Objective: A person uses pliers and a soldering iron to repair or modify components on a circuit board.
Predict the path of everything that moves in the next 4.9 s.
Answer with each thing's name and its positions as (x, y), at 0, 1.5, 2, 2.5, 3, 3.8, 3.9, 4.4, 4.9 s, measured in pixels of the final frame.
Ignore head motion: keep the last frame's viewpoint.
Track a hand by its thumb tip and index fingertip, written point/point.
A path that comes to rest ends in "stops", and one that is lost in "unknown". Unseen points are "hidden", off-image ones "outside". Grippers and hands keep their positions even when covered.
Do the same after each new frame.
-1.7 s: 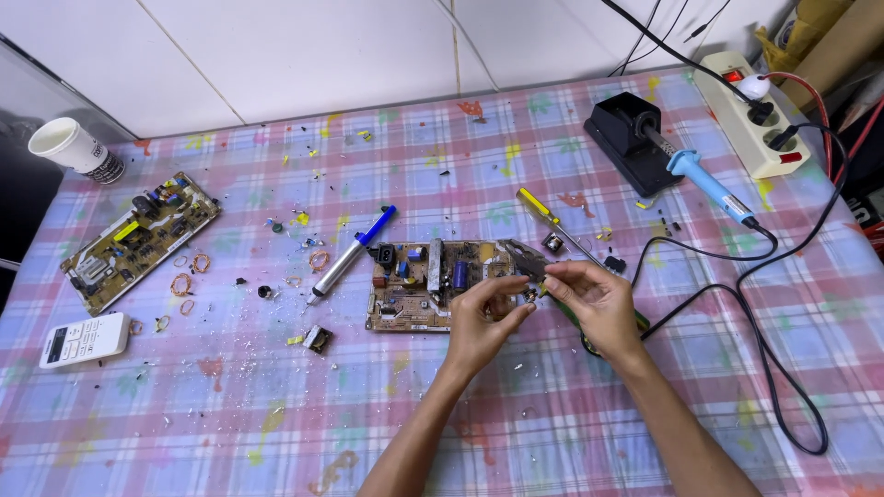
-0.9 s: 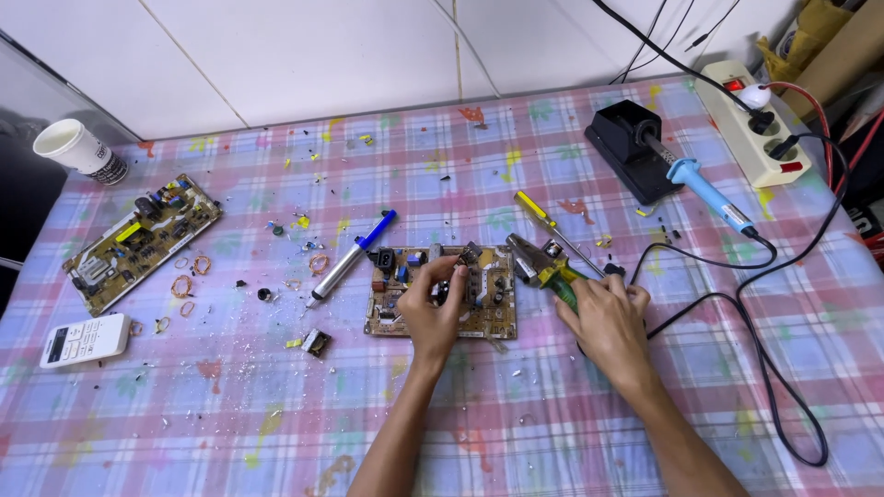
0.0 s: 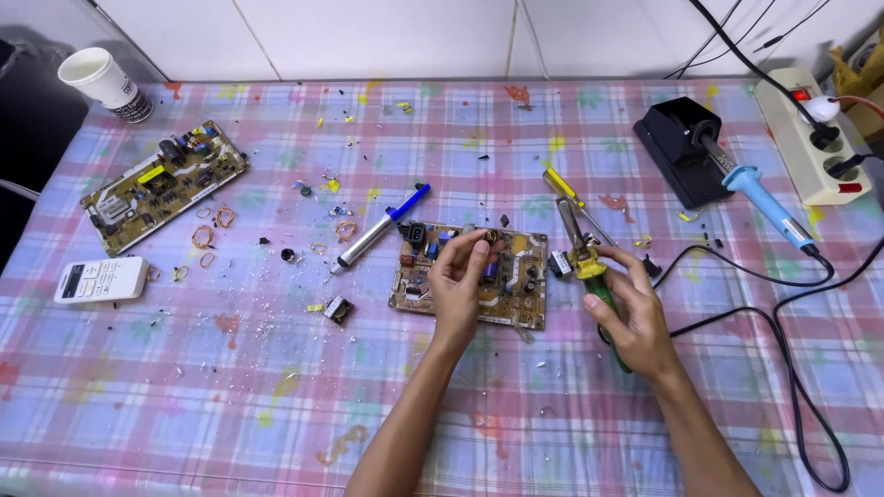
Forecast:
green and yellow pliers: (591, 272) (566, 295) (567, 297) (568, 296) (576, 293) (555, 299) (549, 300) (554, 296) (555, 294)
small coil component: (490, 236) (501, 244) (502, 246) (504, 248) (494, 240) (489, 236) (486, 234) (494, 240) (502, 244)
left hand: (485, 245)/(488, 233) (494, 252)/(498, 242) (492, 249)/(501, 240) (493, 250)/(505, 243) (481, 247)/(488, 237) (478, 244)/(480, 240) (478, 244)/(480, 239) (484, 247)/(491, 244) (493, 252)/(500, 249)
right hand: (584, 298)/(590, 299) (565, 328)/(578, 323) (568, 330)/(580, 322) (570, 325)/(582, 321) (574, 319)/(580, 317) (559, 337)/(556, 322) (559, 341)/(556, 325) (559, 333)/(558, 322) (560, 330)/(559, 317)

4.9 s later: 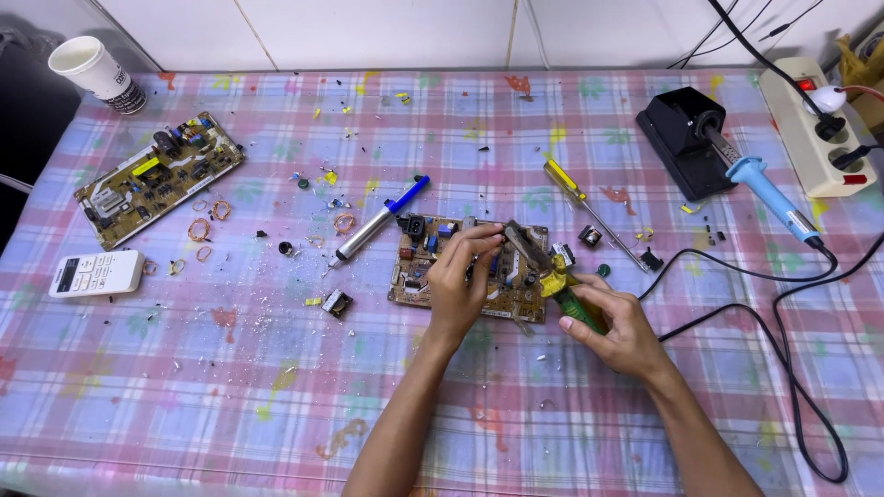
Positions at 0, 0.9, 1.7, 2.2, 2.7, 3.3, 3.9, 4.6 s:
left hand: (494, 243)/(501, 240) (487, 239)/(490, 234) (494, 244)/(498, 242) (493, 244)/(507, 245) (494, 245)/(507, 245) (495, 245)/(509, 247) (495, 244)/(511, 245) (509, 250)/(518, 246)
right hand: (562, 322)/(561, 308) (567, 311)/(567, 302) (562, 318)/(560, 312) (564, 319)/(560, 314) (564, 321)/(560, 316) (560, 316)/(562, 314) (558, 311)/(564, 268) (554, 317)/(559, 281)

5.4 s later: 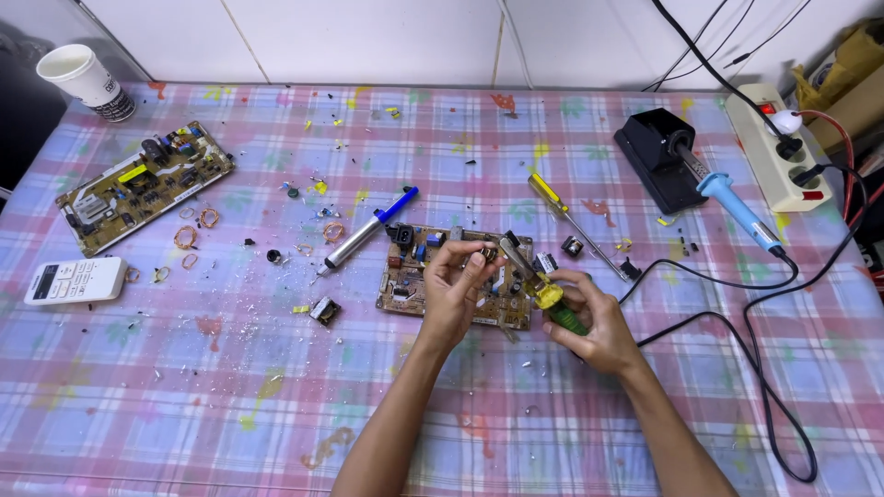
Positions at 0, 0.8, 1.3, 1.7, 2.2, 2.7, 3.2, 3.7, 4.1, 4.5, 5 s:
green and yellow pliers: (550, 297) (544, 295) (537, 295) (537, 300) (579, 281) (548, 299) (553, 297) (537, 300) (538, 301) (535, 293) (534, 293)
small coil component: (489, 253) (485, 246) (489, 245) (492, 247) (558, 213) (504, 243) (511, 243) (486, 249) (486, 248) (484, 245) (481, 242)
left hand: (478, 254)/(481, 247) (474, 248)/(476, 240) (492, 253)/(480, 239) (492, 256)/(496, 243) (516, 267)/(508, 242) (502, 261)/(496, 236) (507, 265)/(498, 237) (483, 256)/(476, 240) (484, 256)/(476, 242) (482, 253)/(475, 237) (478, 250)/(471, 234)
right hand: (546, 329)/(550, 279) (539, 320)/(553, 287) (533, 321)/(543, 300) (543, 328)/(542, 288) (565, 309)/(560, 277) (550, 324)/(549, 276) (552, 325)/(560, 282) (533, 330)/(540, 311) (555, 335)/(547, 320) (541, 323)/(544, 305) (539, 319)/(539, 301)

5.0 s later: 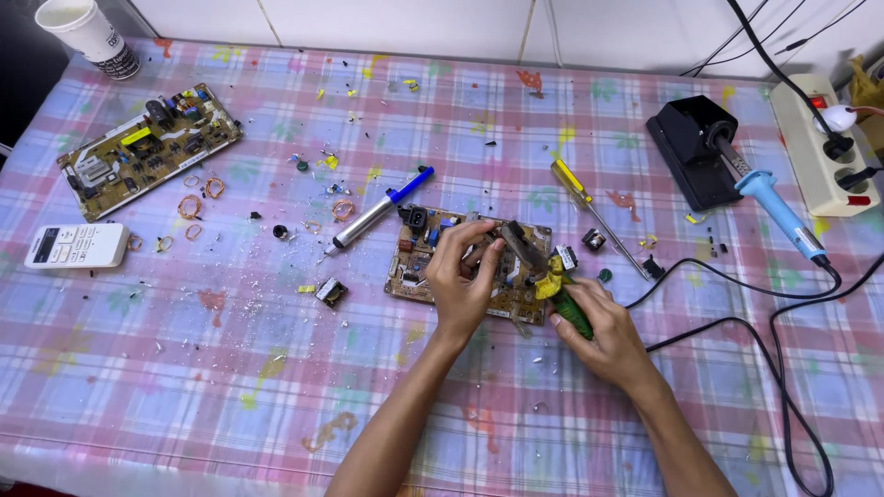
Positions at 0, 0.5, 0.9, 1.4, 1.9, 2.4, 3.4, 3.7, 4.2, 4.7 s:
green and yellow pliers: (551, 287) (550, 291) (557, 289) (557, 291) (569, 285) (555, 298) (563, 294) (559, 289) (570, 290) (574, 296)
small coil component: (500, 232) (493, 229) (502, 231) (502, 230) (485, 220) (502, 230) (513, 236) (511, 232) (522, 240) (524, 246)
left hand: (496, 240)/(490, 223) (488, 237)/(484, 221) (495, 241)/(494, 223) (499, 240)/(497, 221) (480, 230)/(473, 214) (497, 240)/(493, 224) (508, 248)/(509, 232) (506, 244)/(507, 229) (517, 249)/(525, 241) (520, 254)/(520, 241)
right hand: (555, 316)/(555, 296) (554, 320)/(557, 302) (562, 317)/(565, 300) (563, 318)/(565, 301) (568, 317)/(566, 306) (566, 323)/(548, 327) (556, 325)/(570, 319) (555, 326)/(559, 272) (574, 325)/(571, 294) (557, 314)/(565, 303)

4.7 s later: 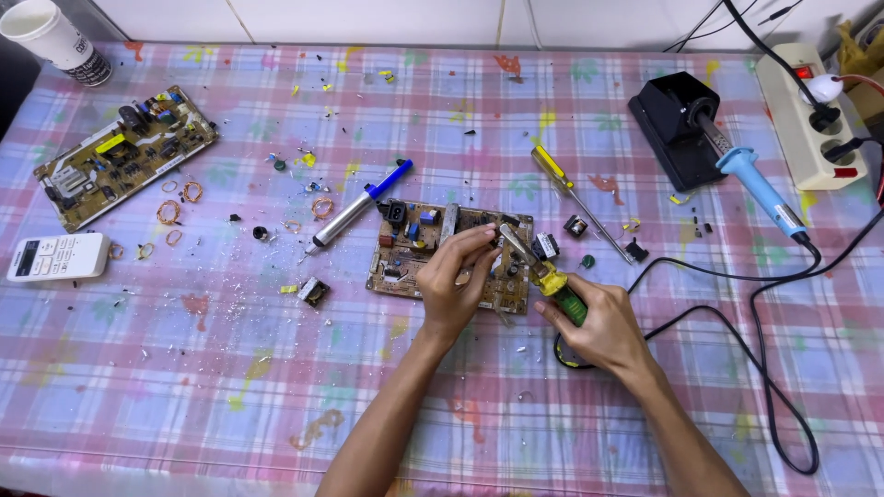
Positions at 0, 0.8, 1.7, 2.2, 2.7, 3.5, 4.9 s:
green and yellow pliers: (554, 284) (556, 293) (566, 292) (572, 293) (619, 281) (706, 301) (800, 379)
small coil component: (497, 237) (503, 251) (500, 241) (502, 240) (514, 250) (482, 229) (476, 219)
left hand: (495, 245)/(493, 232) (505, 254)/(500, 240) (497, 248)/(497, 233) (501, 249)/(501, 232) (514, 256)/(517, 244) (478, 236)/(482, 224) (475, 233)/(464, 216)
right hand: (537, 304)/(545, 292) (541, 299)/(552, 293) (557, 307)/(570, 294) (565, 315)/(578, 300) (593, 302)/(615, 296) (699, 330)/(714, 280) (748, 217)/(790, 229)

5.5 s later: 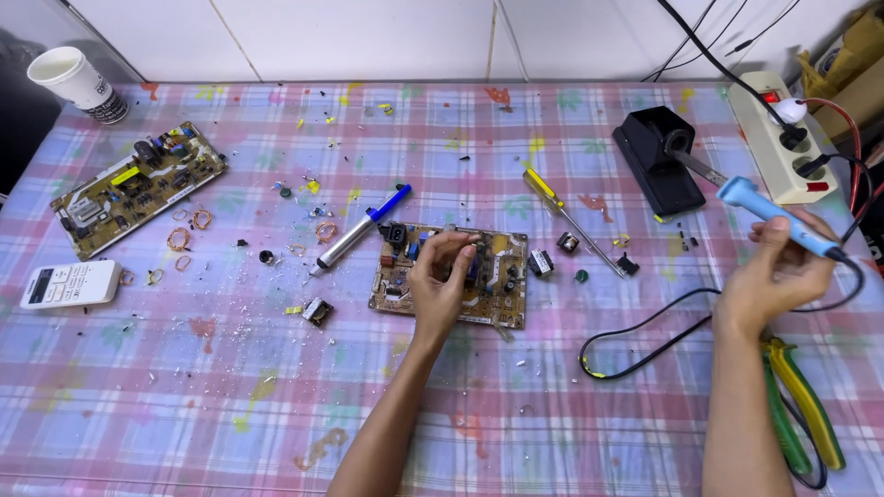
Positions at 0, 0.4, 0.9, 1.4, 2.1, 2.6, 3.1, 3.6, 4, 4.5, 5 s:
blue soldering iron: (753, 203) (750, 215) (670, 234) (660, 235) (661, 234) (659, 236) (655, 237) (646, 244) (649, 252) (603, 302) (572, 311)
small coil component: (477, 240) (479, 242) (485, 246) (481, 244) (473, 245) (482, 245) (491, 264) (499, 274) (501, 286) (447, 310) (452, 315)
left hand: (473, 248)/(466, 236) (473, 249)/(474, 241) (486, 257)/(480, 236) (482, 253)/(476, 239) (477, 253)/(469, 246) (485, 257)/(475, 245) (492, 272)/(497, 256) (496, 280)/(504, 269) (492, 297)/(506, 283) (454, 319)/(451, 305) (457, 328)/(455, 313)
right hand: (787, 215)/(795, 217) (814, 235)/(813, 238) (728, 229)/(728, 236) (713, 236)/(716, 236) (717, 234)/(716, 235) (716, 234)/(715, 235) (709, 236)/(710, 237) (697, 241)/(699, 240) (704, 251)/(705, 251) (654, 301)/(654, 296) (615, 305)/(613, 306)

